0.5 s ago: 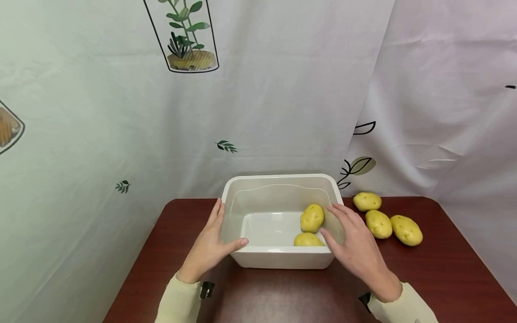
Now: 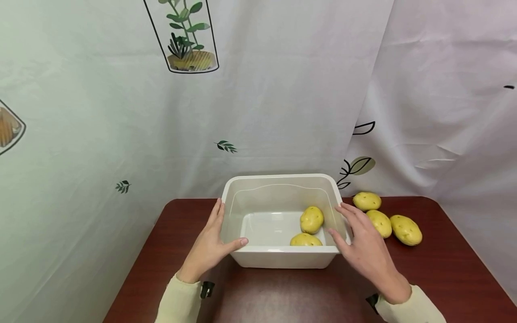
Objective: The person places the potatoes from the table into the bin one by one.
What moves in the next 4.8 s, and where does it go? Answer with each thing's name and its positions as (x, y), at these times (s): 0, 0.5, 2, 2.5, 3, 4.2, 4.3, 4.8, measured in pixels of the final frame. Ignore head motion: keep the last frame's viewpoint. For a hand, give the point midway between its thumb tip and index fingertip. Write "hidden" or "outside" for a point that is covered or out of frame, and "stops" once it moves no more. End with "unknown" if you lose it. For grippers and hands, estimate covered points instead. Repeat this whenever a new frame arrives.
right hand: (332, 221) (341, 220) (366, 215) (371, 216) stops

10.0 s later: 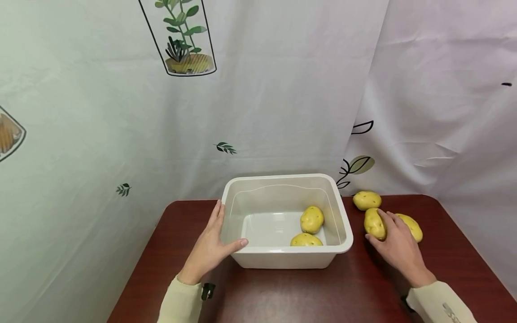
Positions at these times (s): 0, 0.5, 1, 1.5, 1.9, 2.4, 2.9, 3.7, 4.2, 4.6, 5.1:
yellow potato: (376, 224) (375, 223) (375, 221) (375, 219) (374, 218) (374, 215) (372, 213) (368, 209) (363, 208) (360, 208) (356, 207)
right hand: (374, 225) (373, 224) (373, 222) (373, 220) (372, 220) (371, 217) (369, 215) (363, 213) (360, 211) (356, 212) (352, 212)

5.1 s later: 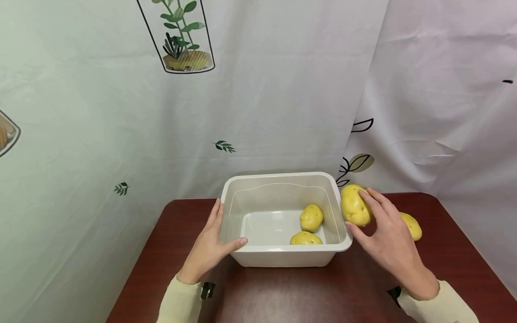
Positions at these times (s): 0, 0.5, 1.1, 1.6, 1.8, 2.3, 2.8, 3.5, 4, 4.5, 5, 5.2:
yellow potato: (356, 205) (350, 207) (342, 208) (337, 209) (334, 210) (331, 211) (329, 213) (328, 213) (326, 214) (322, 214) (315, 232) (315, 232)
right hand: (352, 210) (345, 211) (338, 212) (332, 213) (331, 214) (328, 215) (326, 216) (324, 217) (322, 217) (318, 217) (322, 218) (328, 217)

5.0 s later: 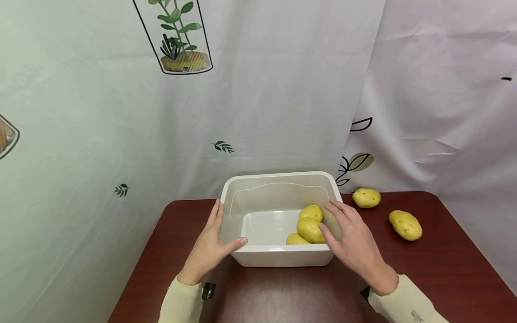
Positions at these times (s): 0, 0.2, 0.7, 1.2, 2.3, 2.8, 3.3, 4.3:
right hand: (321, 218) (328, 216) (339, 215) (346, 214) (369, 213) (379, 213) (386, 214) (394, 218)

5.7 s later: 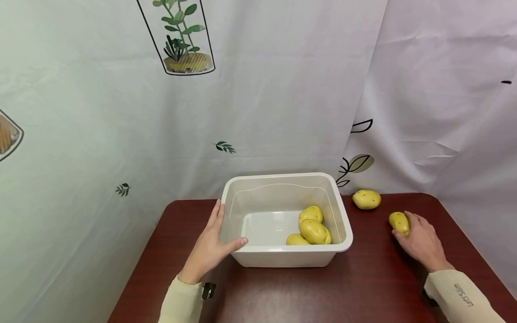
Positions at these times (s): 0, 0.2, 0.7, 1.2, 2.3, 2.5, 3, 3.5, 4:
yellow potato: (402, 225) (402, 225) (401, 225) (395, 219) (381, 211) (380, 210) (375, 208) (373, 207) (366, 206)
right hand: (402, 223) (402, 224) (402, 223) (396, 218) (382, 208) (381, 208) (377, 207) (374, 205) (368, 204)

